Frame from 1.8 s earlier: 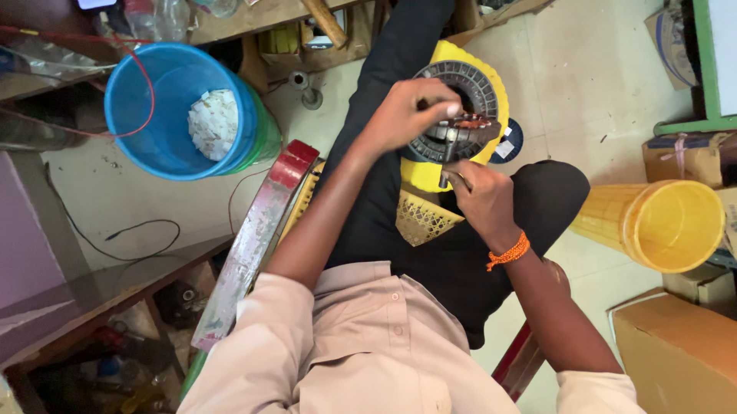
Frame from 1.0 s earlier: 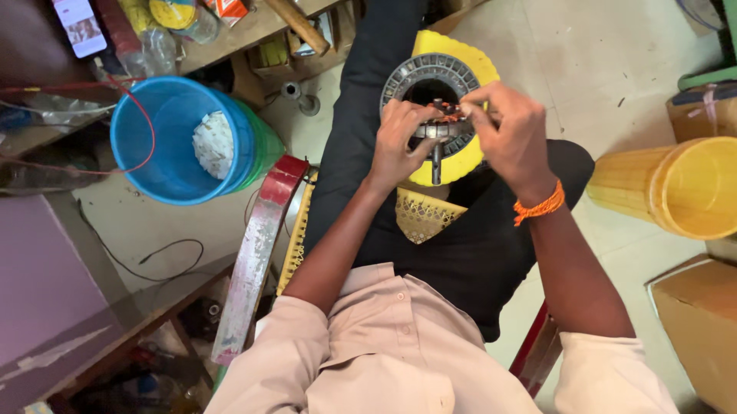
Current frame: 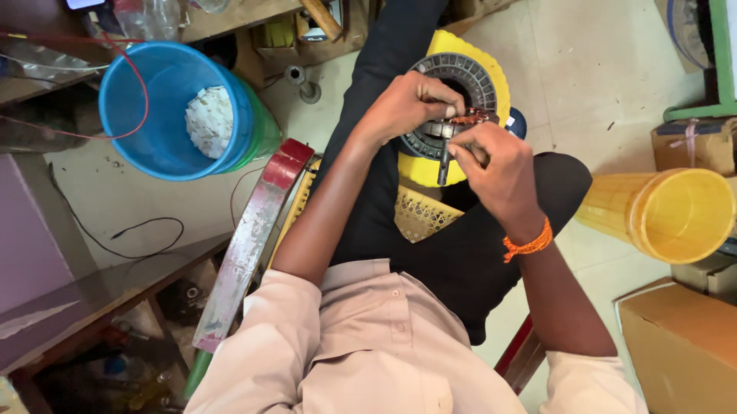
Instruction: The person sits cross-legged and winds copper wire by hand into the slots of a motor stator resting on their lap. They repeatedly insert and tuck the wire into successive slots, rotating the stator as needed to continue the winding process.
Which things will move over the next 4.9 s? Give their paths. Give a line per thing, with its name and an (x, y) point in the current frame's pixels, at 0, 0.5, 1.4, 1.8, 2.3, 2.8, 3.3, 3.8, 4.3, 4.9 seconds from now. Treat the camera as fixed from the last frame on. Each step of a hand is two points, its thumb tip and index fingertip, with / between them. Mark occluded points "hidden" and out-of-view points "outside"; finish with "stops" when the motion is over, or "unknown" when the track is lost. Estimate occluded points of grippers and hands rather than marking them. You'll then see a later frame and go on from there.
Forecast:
motor stator with shaft and copper coils: (454, 128) (455, 128) (460, 109) (459, 135) (461, 128) (465, 127) (466, 121) (468, 121) (469, 127) (465, 129)
thin copper wire: (449, 141) (472, 177) (483, 70) (472, 88) (457, 146) (481, 181) (509, 122) (513, 120) (480, 74) (479, 87)
left hand: (451, 112)/(460, 108) (464, 151)/(465, 109) (470, 118)/(464, 63) (473, 112)/(478, 102) (456, 112)/(465, 104) (469, 143)/(471, 108) (462, 134)/(470, 106) (464, 132)/(471, 103) (476, 108)/(478, 97) (469, 105)/(472, 95)
right hand: (452, 148)/(460, 143) (478, 180)/(482, 178) (489, 70)/(497, 69) (472, 83)/(490, 80) (457, 150)/(466, 147) (488, 183)/(490, 178) (514, 122)/(524, 122) (521, 118)/(532, 121) (487, 71)/(496, 66) (485, 79)/(496, 79)

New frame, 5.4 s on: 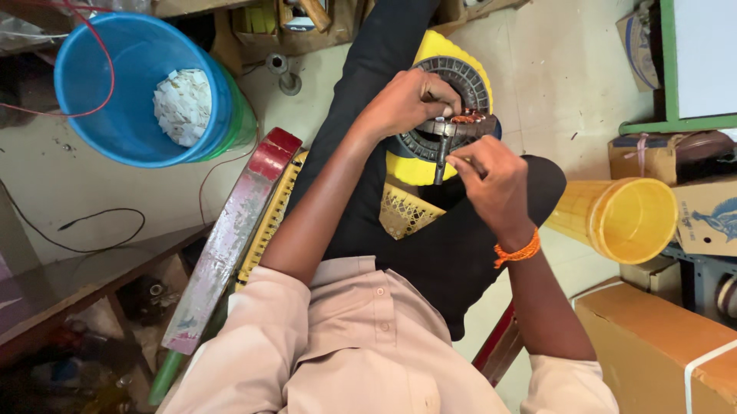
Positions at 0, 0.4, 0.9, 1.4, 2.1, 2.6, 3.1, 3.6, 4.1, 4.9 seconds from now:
thin copper wire: (448, 155) (447, 158) (444, 167) (451, 183) (474, 113) (470, 117) (460, 121) (459, 117) (468, 117) (466, 123)
left hand: (447, 113)/(456, 106) (449, 109)/(457, 104) (445, 111)/(454, 106) (455, 141)/(455, 105) (447, 141)/(451, 109) stops
right hand: (450, 156)/(459, 155) (453, 161)/(461, 160) (450, 169)/(455, 169) (452, 188)/(458, 186) (482, 108)/(486, 108) (478, 117)/(479, 110) (467, 119)/(472, 116) (467, 115)/(470, 112) (476, 115)/(480, 112) (474, 124)/(479, 121)

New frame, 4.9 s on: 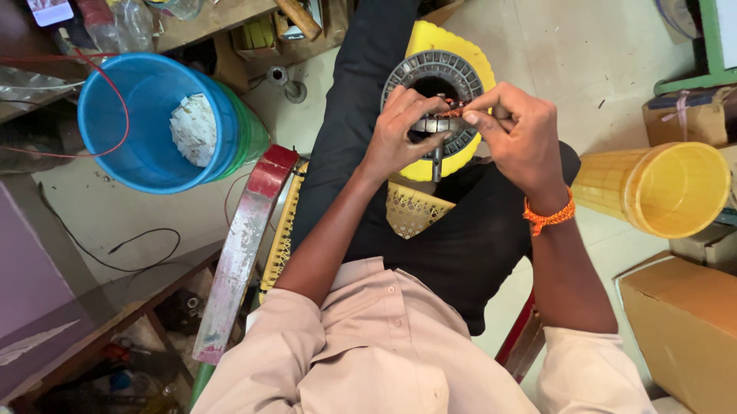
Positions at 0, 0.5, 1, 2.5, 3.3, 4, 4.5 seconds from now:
thin copper wire: (462, 114) (471, 109) (448, 67) (452, 147) (486, 140) (454, 91) (456, 77)
left hand: (446, 135)/(443, 103) (447, 133)/(445, 102) (449, 110)/(442, 81) (444, 104)/(455, 93) (452, 133)/(447, 99) (445, 134)/(440, 106) (452, 94)/(443, 84)
right hand: (469, 113)/(474, 110) (477, 106)/(484, 107) (451, 63)/(459, 56) (458, 155)/(456, 148) (493, 142)/(498, 141) (457, 86)/(463, 79) (460, 71)/(468, 66)

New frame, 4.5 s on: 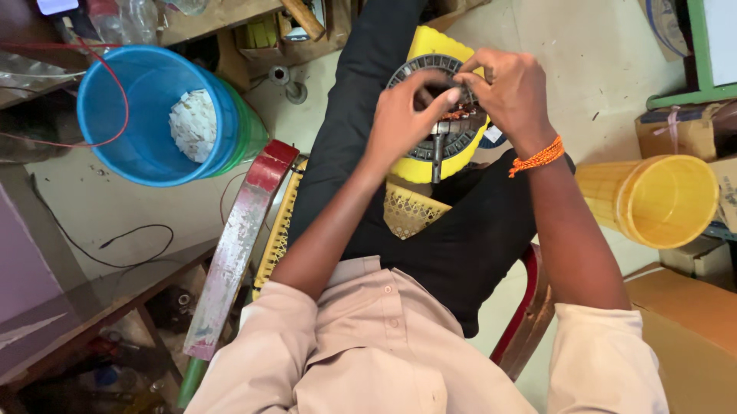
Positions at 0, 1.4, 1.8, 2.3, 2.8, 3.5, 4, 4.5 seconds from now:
thin copper wire: (456, 80) (490, 142) (472, 90) (467, 92) (472, 118) (456, 76) (452, 100) (436, 155)
left hand: (452, 97)/(444, 87) (447, 133)/(444, 106) (447, 132)/(443, 106) (448, 134)/(441, 105) (449, 132)/(440, 103) (453, 140)/(439, 108) (442, 104)/(451, 93) (440, 108)/(450, 99)
right hand: (460, 75)/(467, 70) (496, 142)/(501, 141) (474, 86)/(480, 84) (473, 87)/(479, 86) (480, 115)/(489, 111) (455, 72)/(470, 66) (455, 96)/(469, 90) (437, 159)/(445, 157)

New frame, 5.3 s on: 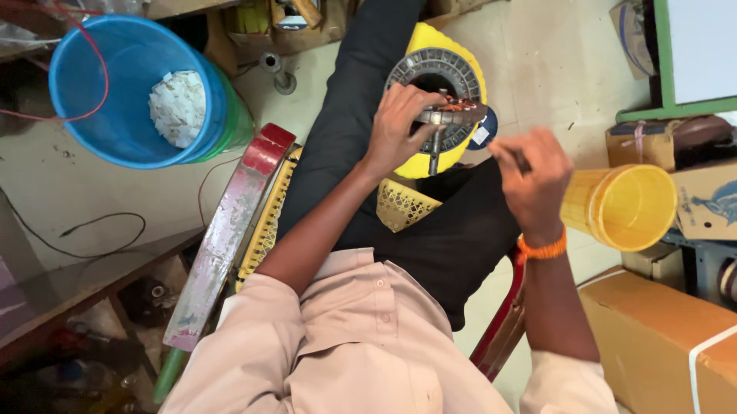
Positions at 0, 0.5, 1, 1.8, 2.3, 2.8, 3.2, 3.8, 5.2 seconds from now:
thin copper wire: (488, 144) (467, 78) (455, 65) (436, 152) (481, 157) (484, 85) (460, 77) (454, 125) (482, 75)
left hand: (438, 126)/(440, 101) (439, 129)/(435, 102) (459, 102)/(448, 79) (445, 102)/(452, 92) (448, 129)/(448, 98) (445, 129)/(443, 103) (465, 100)/(454, 77) (442, 105)/(452, 97) (443, 131)/(440, 104)
right hand: (492, 144)/(502, 147) (471, 77)/(482, 76) (455, 65)/(470, 61) (436, 158)/(444, 154) (485, 159)/(489, 155) (488, 83)/(493, 80) (465, 74)/(471, 71) (458, 127)/(461, 124) (483, 75)/(489, 71)

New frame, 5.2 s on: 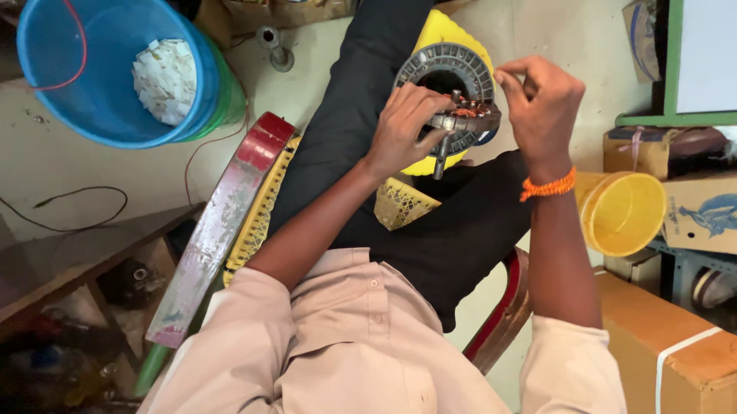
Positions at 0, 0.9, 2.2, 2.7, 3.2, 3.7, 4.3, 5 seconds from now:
thin copper wire: (495, 75) (460, 129) (487, 112) (490, 117) (489, 120) (484, 86) (470, 69) (451, 142)
left hand: (448, 131)/(449, 102) (453, 104)/(464, 95) (446, 130)/(448, 100) (450, 131)/(450, 103) (450, 131)/(451, 103) (452, 132)/(451, 103) (474, 96)/(468, 83) (454, 105)/(463, 93)
right hand: (496, 75)/(503, 71) (463, 130)/(473, 121) (488, 110)/(500, 112) (496, 116)/(509, 115) (494, 117)/(506, 116) (487, 84)/(499, 84) (475, 71)/(487, 68) (452, 147)/(457, 146)

